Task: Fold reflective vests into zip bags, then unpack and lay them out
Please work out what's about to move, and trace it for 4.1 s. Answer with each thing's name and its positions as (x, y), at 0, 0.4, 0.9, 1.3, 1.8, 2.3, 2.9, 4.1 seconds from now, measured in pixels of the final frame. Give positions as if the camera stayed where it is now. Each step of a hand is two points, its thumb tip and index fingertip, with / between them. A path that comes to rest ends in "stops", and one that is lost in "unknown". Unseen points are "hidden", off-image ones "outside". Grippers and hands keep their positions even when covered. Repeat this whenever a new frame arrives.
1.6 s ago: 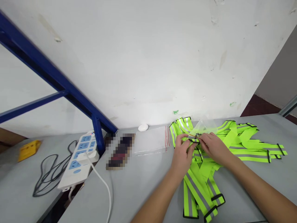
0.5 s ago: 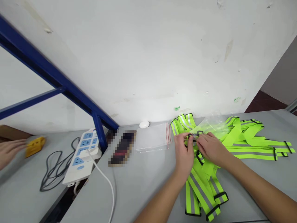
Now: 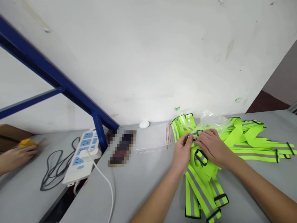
clear zip bag: (209, 124) (187, 124) (185, 125) (186, 125) (188, 124) (187, 123) (187, 124) (181, 131)
neon reflective strap vest: (198, 144) (188, 137) (190, 135) (191, 134) (192, 133) (190, 131) (190, 131) (185, 132)
left hand: (192, 135)/(193, 134) (182, 132)/(181, 137) (191, 136)/(186, 141) (190, 140)/(190, 144) (190, 142)/(191, 146) (186, 140)/(187, 145) (188, 140)/(189, 147) (190, 143)/(190, 151)
right hand: (199, 143)/(198, 146) (188, 155)/(186, 139) (192, 145)/(189, 131) (197, 143)/(192, 133) (194, 140)/(193, 131) (196, 144)/(195, 141) (196, 138)/(196, 138) (194, 141)/(187, 135)

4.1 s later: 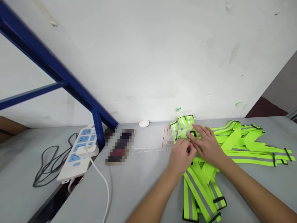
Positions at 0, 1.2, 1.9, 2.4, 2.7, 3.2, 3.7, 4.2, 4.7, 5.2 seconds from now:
clear zip bag: (182, 132) (193, 139) (195, 141) (199, 144) (203, 146) (212, 153) (206, 157) (209, 156) (211, 157) (212, 159)
neon reflective strap vest: (185, 134) (193, 139) (194, 138) (198, 143) (202, 146) (213, 158) (207, 160) (210, 160) (212, 160) (213, 163)
left hand: (190, 145)/(190, 152) (192, 146)/(197, 140) (197, 160)/(200, 135) (194, 148)/(205, 139) (193, 150)/(204, 140) (201, 132)/(187, 121) (194, 134)/(186, 129) (196, 136)/(190, 132) (198, 136)/(191, 130) (200, 138)/(191, 131)
right hand: (194, 143)/(187, 136) (208, 145)/(207, 149) (206, 147)/(200, 146) (210, 153)/(204, 149) (215, 146)/(210, 142) (209, 127)/(208, 132) (211, 132)/(210, 138) (215, 131)/(214, 137) (216, 132)/(218, 138) (213, 137)/(213, 140)

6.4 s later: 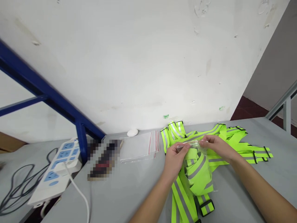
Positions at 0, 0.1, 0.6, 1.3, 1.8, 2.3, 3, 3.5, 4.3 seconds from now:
clear zip bag: (198, 167) (198, 167) (197, 171) (198, 171) (199, 171) (200, 172) (201, 173) (200, 174) (201, 164)
neon reflective strap vest: (199, 171) (199, 172) (198, 174) (198, 175) (199, 175) (200, 176) (201, 177) (200, 177) (202, 169)
left hand: (191, 144)/(190, 146) (190, 145)/(189, 146) (193, 151)/(191, 151) (196, 153)/(194, 150) (196, 153)/(193, 150) (196, 153)/(192, 148) (196, 154)/(195, 154) (197, 153)/(196, 152) (177, 141)/(181, 142)
right hand: (198, 142)/(200, 146) (199, 142)/(202, 147) (200, 147)/(206, 150) (198, 150)/(201, 150) (198, 148)/(201, 151) (197, 150)/(199, 152) (197, 154)/(197, 153) (198, 151)/(201, 153) (205, 140)/(210, 144)

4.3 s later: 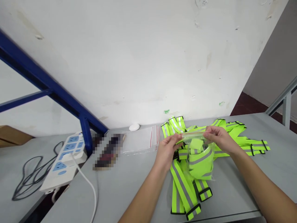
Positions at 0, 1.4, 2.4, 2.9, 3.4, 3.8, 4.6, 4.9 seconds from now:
clear zip bag: (200, 155) (222, 157) (221, 163) (234, 166) (243, 143) (206, 122) (205, 124) (203, 124)
neon reflective strap vest: (200, 159) (222, 157) (221, 161) (231, 166) (242, 143) (205, 122) (204, 124) (202, 124)
left hand: (178, 133)/(181, 135) (231, 170)/(221, 142) (228, 160)/(220, 142) (230, 165)/(224, 151) (237, 141)/(240, 147) (205, 138)/(200, 129) (166, 139)/(170, 144) (186, 131)/(188, 132)
right hand: (204, 132)/(209, 137) (220, 162)/(219, 141) (224, 168)/(221, 146) (232, 173)/(227, 156) (247, 148)/(234, 138) (215, 122)/(210, 120) (210, 131)/(206, 119) (208, 130)/(203, 119)

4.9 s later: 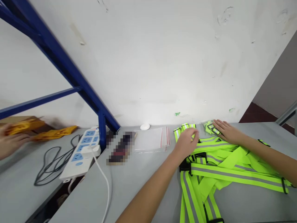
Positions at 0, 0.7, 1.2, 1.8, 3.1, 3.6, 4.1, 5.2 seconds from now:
clear zip bag: (212, 128) (218, 127) stops
neon reflective strap vest: (212, 128) (218, 127) stops
neon reflective strap vest: (200, 170) (200, 170) (200, 170) (199, 168) (196, 163) (196, 160) (196, 160) (197, 158)
left hand: (198, 133)/(200, 134) (222, 133)/(218, 123) (180, 141)/(180, 147) (190, 153)/(184, 153) (187, 143)/(195, 143) (188, 144)/(187, 144) (192, 147)/(190, 143) (194, 148)/(196, 142)
right hand: (217, 135)/(212, 124) (232, 130)/(218, 124) (207, 154)/(201, 142) (180, 138)/(185, 137) (197, 148)/(188, 141) (187, 198)/(175, 185) (188, 182)/(184, 185) (196, 142)/(201, 149)

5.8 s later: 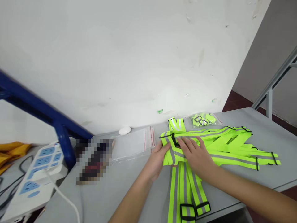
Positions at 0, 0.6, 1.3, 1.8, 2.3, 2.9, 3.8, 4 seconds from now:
neon reflective strap vest: (181, 152) (190, 151) (190, 154) (199, 154) (224, 158) (227, 143) (232, 141) (247, 124)
left hand: (173, 142)/(173, 138) (177, 143)/(175, 141) (183, 148)/(181, 145) (191, 155)/(189, 159) unknown
right hand: (188, 152)/(178, 141) (240, 148)/(227, 142) (210, 158)/(199, 145) (201, 175)/(194, 169) (234, 176)/(243, 157) (231, 151)/(228, 140) (243, 138)/(234, 129) (267, 113)/(261, 103)

